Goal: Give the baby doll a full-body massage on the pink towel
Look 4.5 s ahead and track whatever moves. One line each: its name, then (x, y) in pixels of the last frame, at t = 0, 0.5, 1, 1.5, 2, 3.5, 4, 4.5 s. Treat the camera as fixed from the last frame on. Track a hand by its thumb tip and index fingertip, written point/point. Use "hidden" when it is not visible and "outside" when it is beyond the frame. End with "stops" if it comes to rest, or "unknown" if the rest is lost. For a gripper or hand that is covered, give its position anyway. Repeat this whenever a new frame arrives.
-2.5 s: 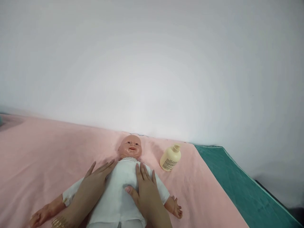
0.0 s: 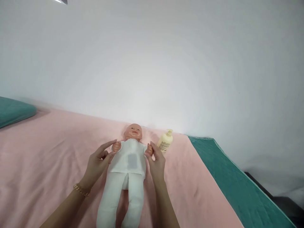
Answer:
left hand: (114, 151)/(114, 141) (123, 162)/(130, 153) (122, 165)/(129, 152) unknown
right hand: (146, 152)/(150, 142) (138, 162)/(137, 150) (135, 166)/(130, 161) (168, 153)/(168, 152) (167, 154)/(168, 154) (137, 165)/(132, 157) (168, 152)/(167, 152) (170, 153)/(169, 152)

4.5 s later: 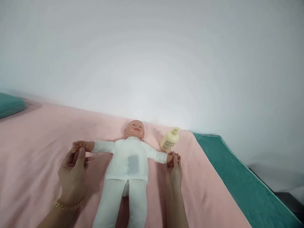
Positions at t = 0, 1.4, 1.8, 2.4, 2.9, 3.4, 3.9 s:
right hand: (176, 154)/(174, 153) (176, 153)/(173, 152) (175, 155)/(173, 154) (144, 168)/(140, 160) (139, 170)/(130, 165) (172, 154)/(173, 149) (176, 155)/(172, 150)

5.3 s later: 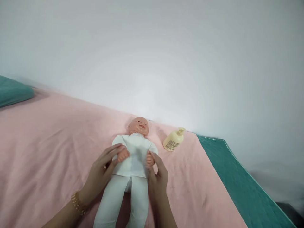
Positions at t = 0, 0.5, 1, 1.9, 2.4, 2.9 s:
left hand: (118, 156)/(123, 148) (80, 146)/(87, 148) (109, 149)/(110, 143) (123, 163)/(132, 158) unknown
right hand: (150, 162)/(151, 152) (179, 159)/(174, 154) (168, 157)/(173, 150) (143, 167)/(137, 158) (175, 157)/(175, 156) (175, 154)/(173, 148)

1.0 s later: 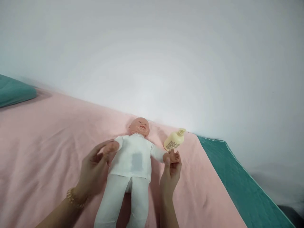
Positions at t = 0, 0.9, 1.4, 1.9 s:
left hand: (110, 149)/(111, 143) (123, 164)/(132, 158) unknown
right hand: (168, 158)/(173, 151) (143, 168)/(137, 158) (175, 157)/(175, 156) (176, 154)/(173, 149)

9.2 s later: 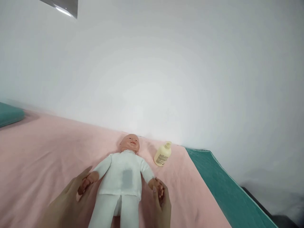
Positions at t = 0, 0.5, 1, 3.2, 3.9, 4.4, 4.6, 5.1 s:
right hand: (155, 185)/(155, 179) (149, 144)/(147, 145) (146, 146)/(142, 150) (165, 175)/(164, 172) (166, 176)/(165, 169) (165, 175)/(162, 173) stops

